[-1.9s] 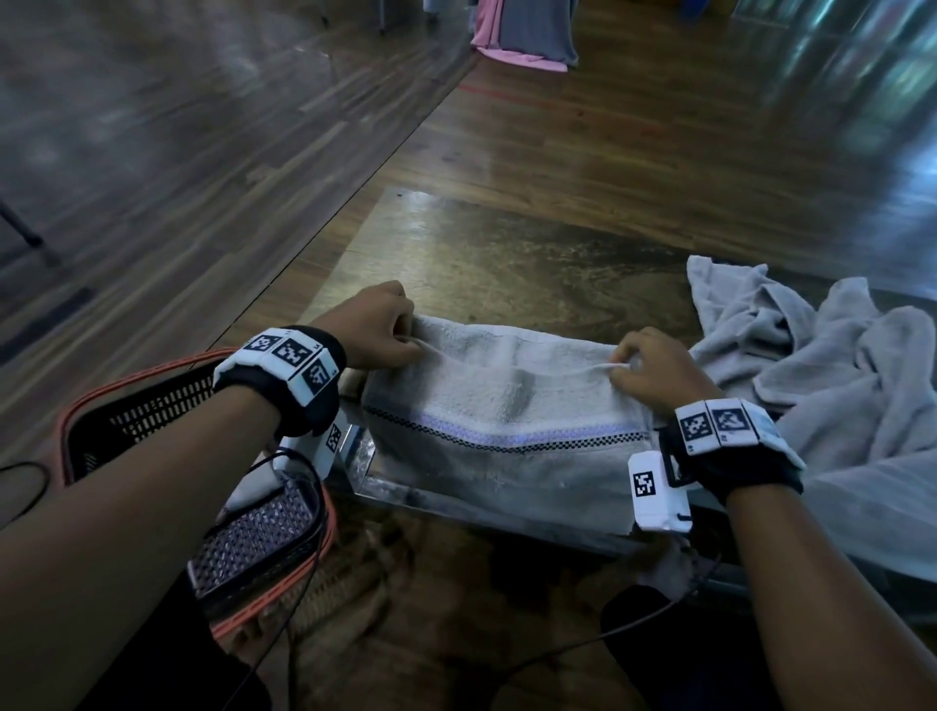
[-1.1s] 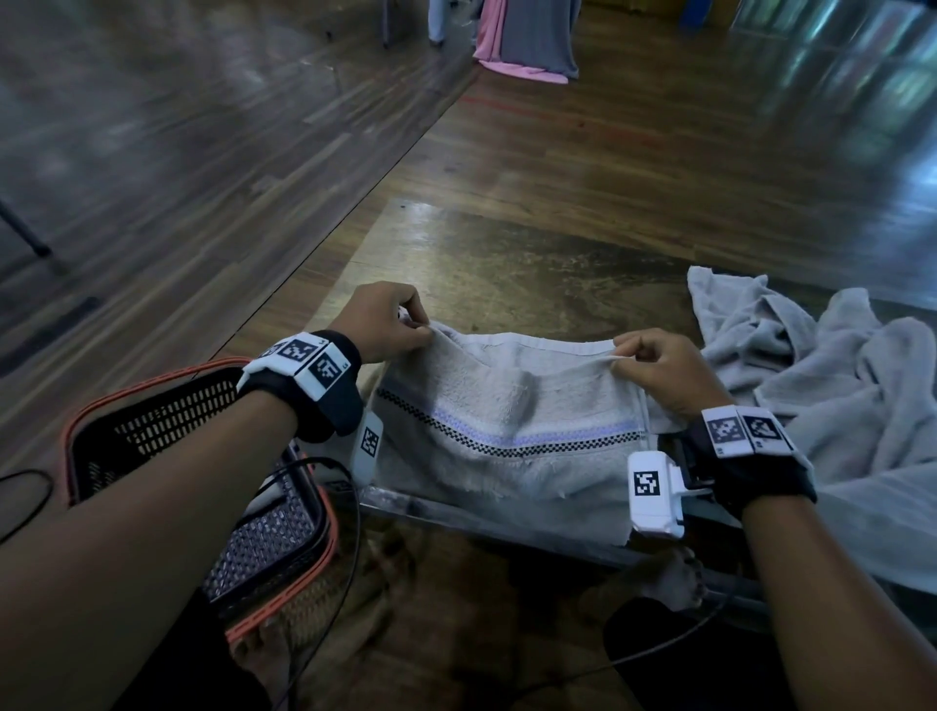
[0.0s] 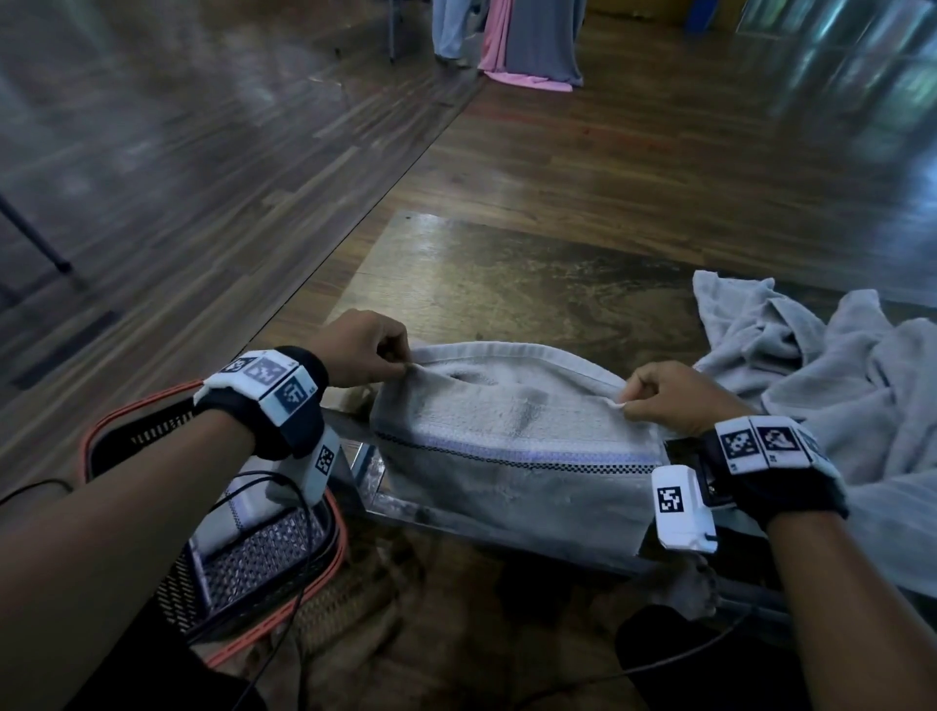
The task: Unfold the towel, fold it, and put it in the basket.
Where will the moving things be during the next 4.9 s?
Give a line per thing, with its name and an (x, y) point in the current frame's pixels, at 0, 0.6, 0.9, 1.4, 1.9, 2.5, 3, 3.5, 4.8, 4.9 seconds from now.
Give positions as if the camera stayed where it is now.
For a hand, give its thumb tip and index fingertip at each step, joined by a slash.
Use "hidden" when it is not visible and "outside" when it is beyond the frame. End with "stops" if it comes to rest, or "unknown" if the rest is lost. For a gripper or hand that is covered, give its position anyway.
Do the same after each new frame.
white towel with checkered stripe: (515, 450) (508, 449) (500, 446) (499, 445) (526, 470) (524, 559) (547, 522) (581, 154) (499, 429) (499, 430)
left hand: (403, 369)/(403, 365) (372, 353)/(378, 344) (374, 345)/(372, 340) (376, 338)/(377, 334) (342, 366)/(348, 362) (243, 367)/(281, 357) (232, 399)/(267, 390) outside (355, 386)/(359, 378) (355, 385)/(360, 378)
right hand: (619, 411)/(623, 410) (641, 392)/(624, 362) (620, 397)/(614, 388) (620, 390)/(629, 401) (738, 447)/(737, 453) (888, 481)/(872, 460) (904, 456)/(897, 473) outside (612, 379)/(603, 376) (610, 377)/(600, 375)

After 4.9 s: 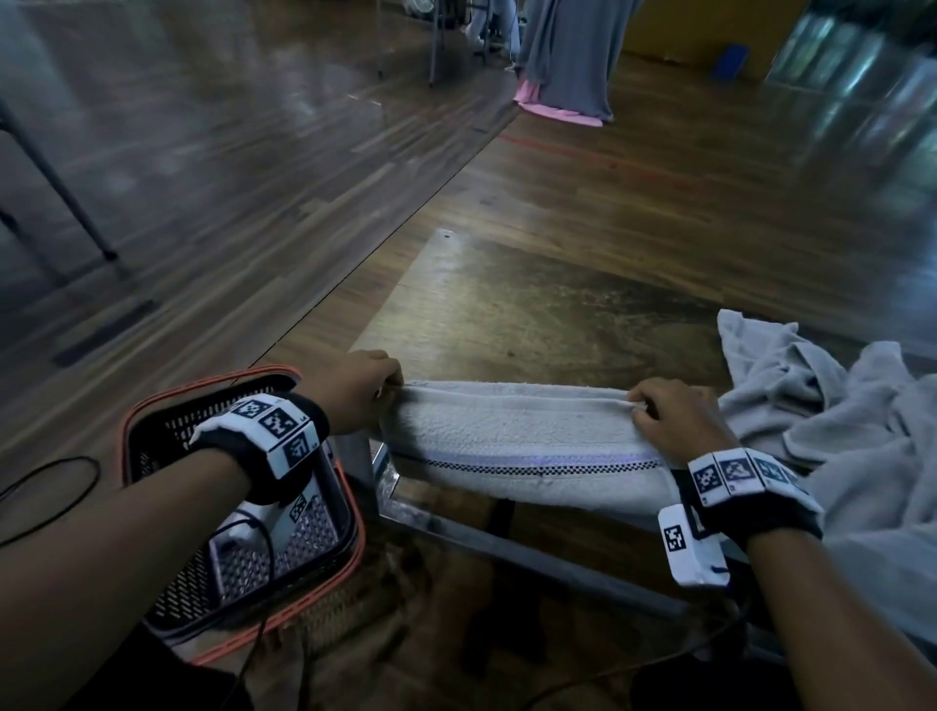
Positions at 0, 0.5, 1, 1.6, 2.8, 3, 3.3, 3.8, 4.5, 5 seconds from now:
white towel with checkered stripe: (524, 446) (545, 298) (530, 386) (530, 386) (527, 396) (533, 398) (529, 400) (492, 397) (448, 362) (486, 366)
left hand: (393, 390)/(398, 384) (390, 283)/(400, 265) (401, 403)/(412, 397) (404, 389)/(406, 389) (499, 426)/(489, 369) (465, 432)/(456, 369) (407, 392)/(395, 379) (406, 407)/(381, 425) (374, 340)/(370, 321) (494, 428)/(512, 416)
right hand: (635, 404)/(625, 401) (713, 342)/(709, 311) (669, 464)/(657, 449) (674, 447)/(667, 437) (551, 447)/(572, 399) (596, 483)/(614, 420) (628, 446)/(652, 403) (449, 332)/(454, 319) (470, 278)/(461, 272) (556, 344)/(544, 341)

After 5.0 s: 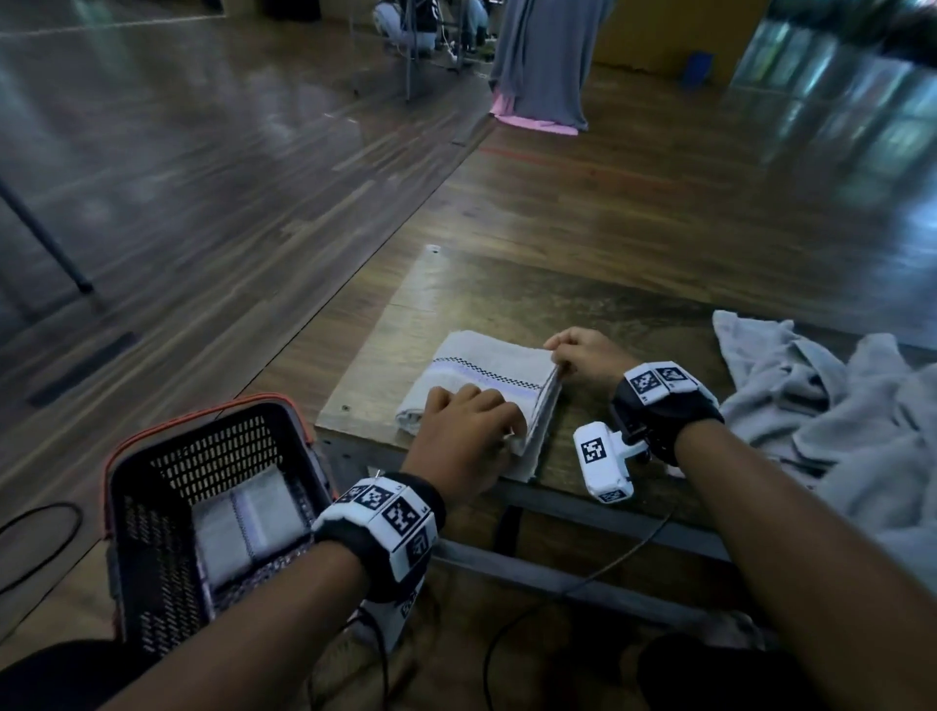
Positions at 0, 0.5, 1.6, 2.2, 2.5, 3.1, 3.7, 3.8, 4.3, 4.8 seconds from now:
white towel with checkered stripe: (486, 384) (498, 391) (555, 468) (565, 465) (566, 462) (567, 463) (572, 459) (574, 457) (588, 504) outside
left hand: (500, 450)/(519, 437) (499, 443)/(513, 443) (530, 414)/(540, 402) (522, 391)/(524, 396) (526, 385)/(529, 381) (551, 439)/(543, 390) (535, 431)/(503, 445) (537, 425)/(515, 441) (543, 489)/(539, 486) outside
right hand: (556, 357)/(544, 354) (569, 366)/(572, 364) (622, 434)/(627, 400) (623, 414)/(624, 413) (624, 409)/(618, 408) (595, 419)/(617, 387) (612, 444)/(640, 471) (615, 444)/(639, 465) (653, 516)/(645, 483) outside

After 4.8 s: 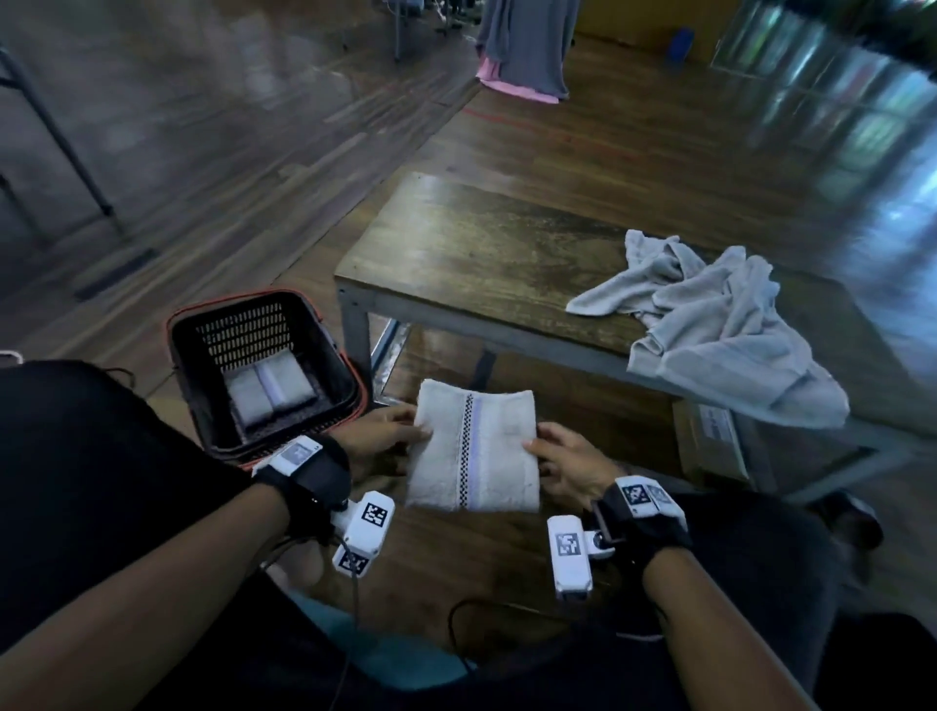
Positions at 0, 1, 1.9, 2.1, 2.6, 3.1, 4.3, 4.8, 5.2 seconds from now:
white towel with checkered stripe: (474, 447) (269, 379) (264, 372) (265, 374) (265, 377) (259, 366) hidden hidden hidden
left hand: (432, 434)/(434, 427) (232, 390)/(243, 386) (229, 378)/(219, 373) (229, 379)/(218, 374) (249, 379)/(228, 368) (255, 379)/(243, 394) (591, 222)/(561, 219) (674, 345)/(675, 329) (680, 384)/(694, 347)
right hand: (521, 441)/(519, 429) (305, 363)/(300, 365) (290, 355)/(292, 356) (293, 357)/(294, 358) (274, 374)/(281, 355) (272, 378)/(288, 381) (687, 272)/(694, 288) (705, 376)/(715, 355) (716, 379)/(727, 360)

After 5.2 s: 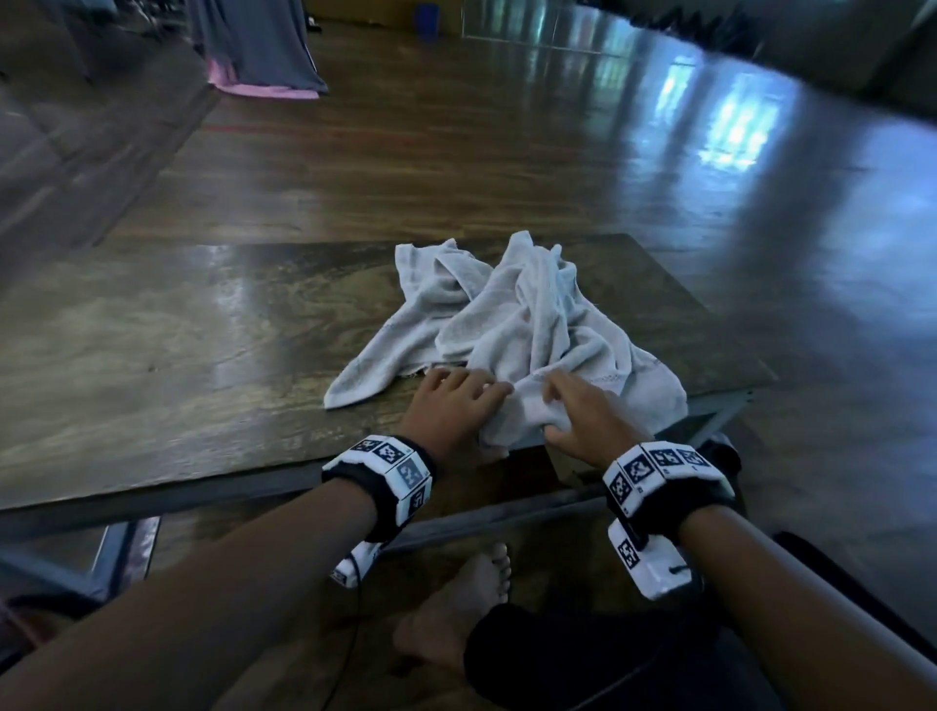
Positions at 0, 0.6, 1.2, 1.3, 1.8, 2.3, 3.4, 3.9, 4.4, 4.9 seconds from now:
white towel with checkered stripe: (553, 349) (551, 347) (545, 354) (533, 356) (527, 275) outside outside outside (186, 393) (218, 422)
left hand: (503, 454)/(504, 393) (511, 423)/(508, 398) (490, 386)/(480, 401) (480, 368)/(477, 378) (384, 17)/(402, 45) unknown
right hand: (542, 428)/(544, 402) (547, 417)/(557, 401) (579, 420)/(578, 417) (601, 409)/(604, 411) (765, 175)/(796, 194) unknown

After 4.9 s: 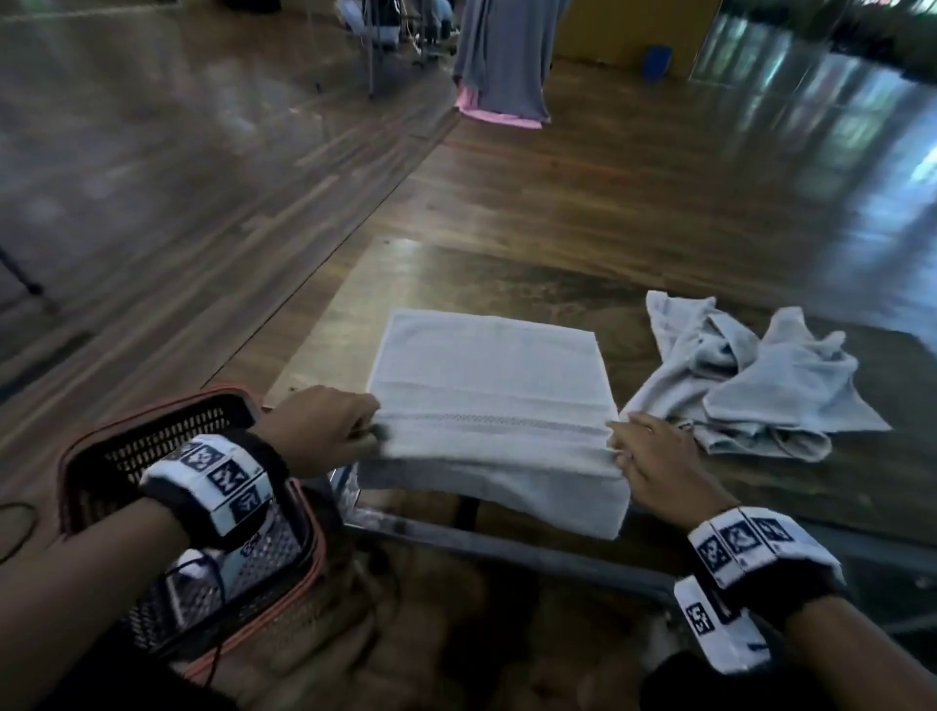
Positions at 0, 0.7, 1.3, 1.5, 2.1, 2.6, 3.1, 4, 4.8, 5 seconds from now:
white towel with checkered stripe: (495, 410) (485, 423) (482, 430) (484, 428) (483, 435) (469, 443) (472, 502) (483, 596) (472, 426) (475, 423)
left hand: (375, 437)/(362, 424) (370, 410)/(382, 392) (362, 331)/(355, 335) (373, 331)/(372, 332) (385, 362)/(378, 362) (331, 371)/(339, 365) (314, 456)/(328, 439) (318, 487)/(321, 484) (319, 443)/(321, 441) (333, 406)/(336, 402)
right hand: (618, 450)/(603, 435) (604, 427)/(592, 421) (630, 363)/(624, 361) (615, 360)/(607, 360) (586, 388)/(583, 391) (587, 385)/(575, 364) (633, 455)/(627, 441) (680, 506)/(677, 503) (626, 468)/(620, 465) (613, 426)/(607, 422)

